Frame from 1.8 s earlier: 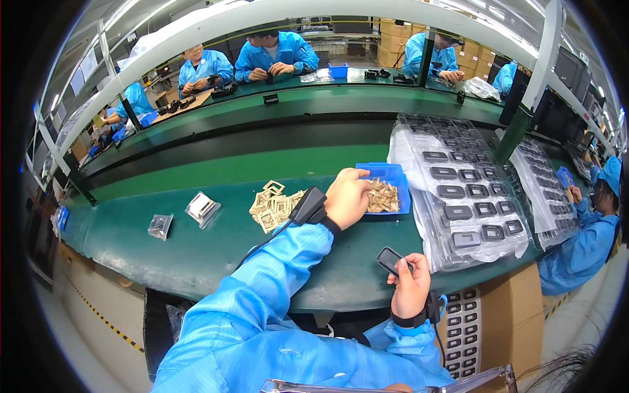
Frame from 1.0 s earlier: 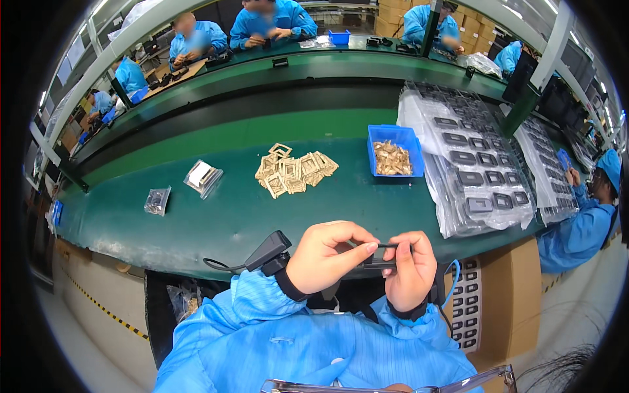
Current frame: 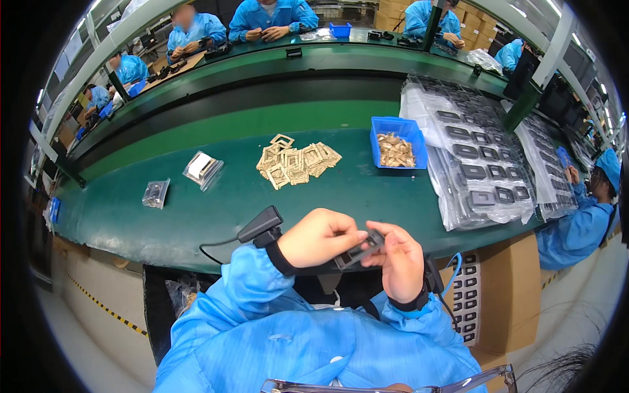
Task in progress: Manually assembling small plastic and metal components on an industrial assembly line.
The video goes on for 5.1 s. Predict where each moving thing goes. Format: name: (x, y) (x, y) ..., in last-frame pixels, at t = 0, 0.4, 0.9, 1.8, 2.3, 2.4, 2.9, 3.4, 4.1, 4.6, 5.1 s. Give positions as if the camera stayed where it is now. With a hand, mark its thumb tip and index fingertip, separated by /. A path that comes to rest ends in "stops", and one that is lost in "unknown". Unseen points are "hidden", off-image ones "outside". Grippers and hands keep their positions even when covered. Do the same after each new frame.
black plastic housing frame: (359, 250) (384, 225) (449, 103) hidden hidden hidden hidden hidden hidden hidden hidden
tan paper-backed adhesive frame: hidden hidden hidden hidden hidden (270, 179) (383, 174) (393, 171) (395, 162) (396, 168) (397, 160)
left hand: (363, 236)/(347, 245) (350, 219)/(346, 229) (352, 212)/(348, 221) (326, 181)/(321, 182) (275, 177)/(269, 175) (271, 179)/(264, 176) (376, 170)/(380, 164) (387, 171)/(393, 160) (377, 154)/(380, 147) (386, 176)/(387, 168) (379, 160)/(375, 158)
right hand: (388, 233)/(372, 224) (407, 231)/(401, 224) (458, 108)/(454, 105) (451, 98)/(453, 106) (344, 201)/(346, 195) (345, 197)/(346, 190) (386, 169)/(378, 165) (397, 166)/(393, 165) (408, 162)/(406, 164) (408, 163)/(403, 162) (411, 166)/(409, 156)

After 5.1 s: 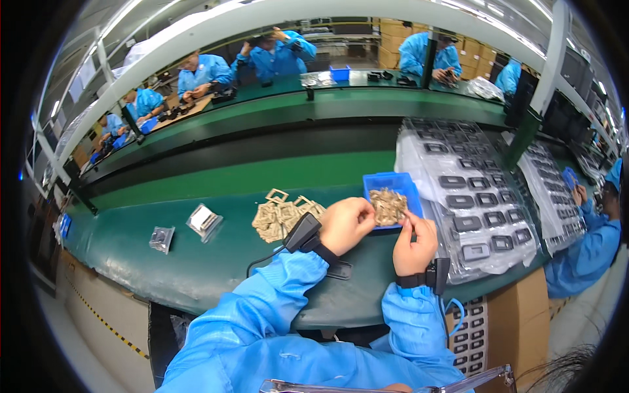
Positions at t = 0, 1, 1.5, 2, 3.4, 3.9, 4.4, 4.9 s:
left hand: (373, 218)/(370, 215) (323, 285)/(332, 270) (326, 286)/(327, 269) (324, 281)/(327, 256) (330, 281)/(335, 274) (332, 280)/(335, 271) (337, 284)/(337, 271) (330, 262)/(333, 246)
right hand: (406, 222)/(404, 213) (346, 299)/(345, 289) (348, 295)/(349, 287) (345, 276)/(345, 262) (348, 271)/(344, 253) (350, 263)/(348, 242) (350, 260)/(347, 243) (343, 278)/(351, 250)

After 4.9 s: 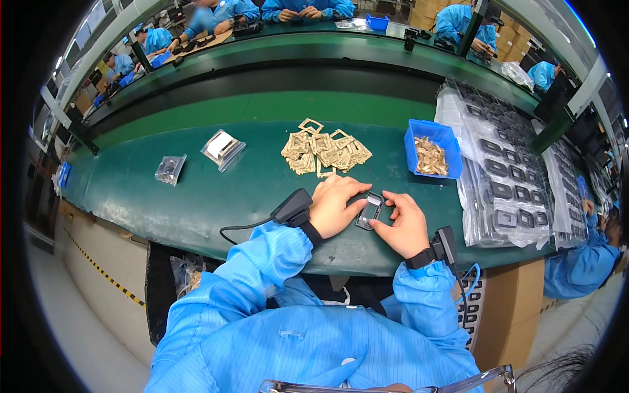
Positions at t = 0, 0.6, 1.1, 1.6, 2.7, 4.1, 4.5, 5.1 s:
left hand: (362, 203)/(367, 187) (366, 206)/(370, 191) (364, 193)/(367, 190) (364, 194)/(367, 189) (364, 205)/(361, 197) (357, 193)/(355, 191) (360, 195)/(363, 193) (360, 196)/(362, 189)
right hand: (373, 223)/(385, 194) (380, 211)/(382, 198) (383, 199)/(383, 195) (382, 198)/(384, 198) (364, 234)/(378, 192) (359, 229)/(378, 194) (360, 230)/(376, 192) (369, 217)/(379, 188)

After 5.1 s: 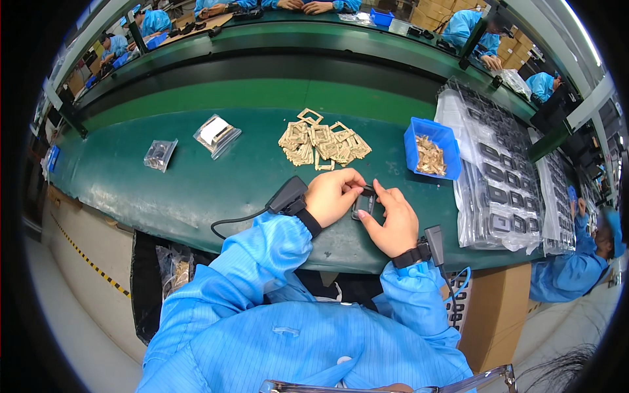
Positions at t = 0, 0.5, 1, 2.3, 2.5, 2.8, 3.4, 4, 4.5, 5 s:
black plastic housing frame: (365, 203) (367, 206) (365, 206) (389, 201) (378, 228) (365, 242) (369, 235) (434, 224) (426, 237) (411, 264)
left hand: (357, 191)/(359, 184) (358, 183)/(362, 171) (364, 189)/(365, 183) (375, 209)/(372, 185) (366, 220)/(373, 213) (364, 231)/(365, 227) (363, 227)/(362, 220) (426, 157)/(426, 152) (431, 211)/(436, 200) (403, 261)/(410, 249)
right hand: (366, 213)/(377, 184) (385, 193)/(385, 193) (379, 196)/(383, 199) (396, 200)/(404, 189) (387, 222)/(389, 207) (384, 238)/(377, 228) (368, 260)/(379, 235) (445, 236)/(446, 220) (444, 238)/(439, 228) (431, 262)/(425, 258)

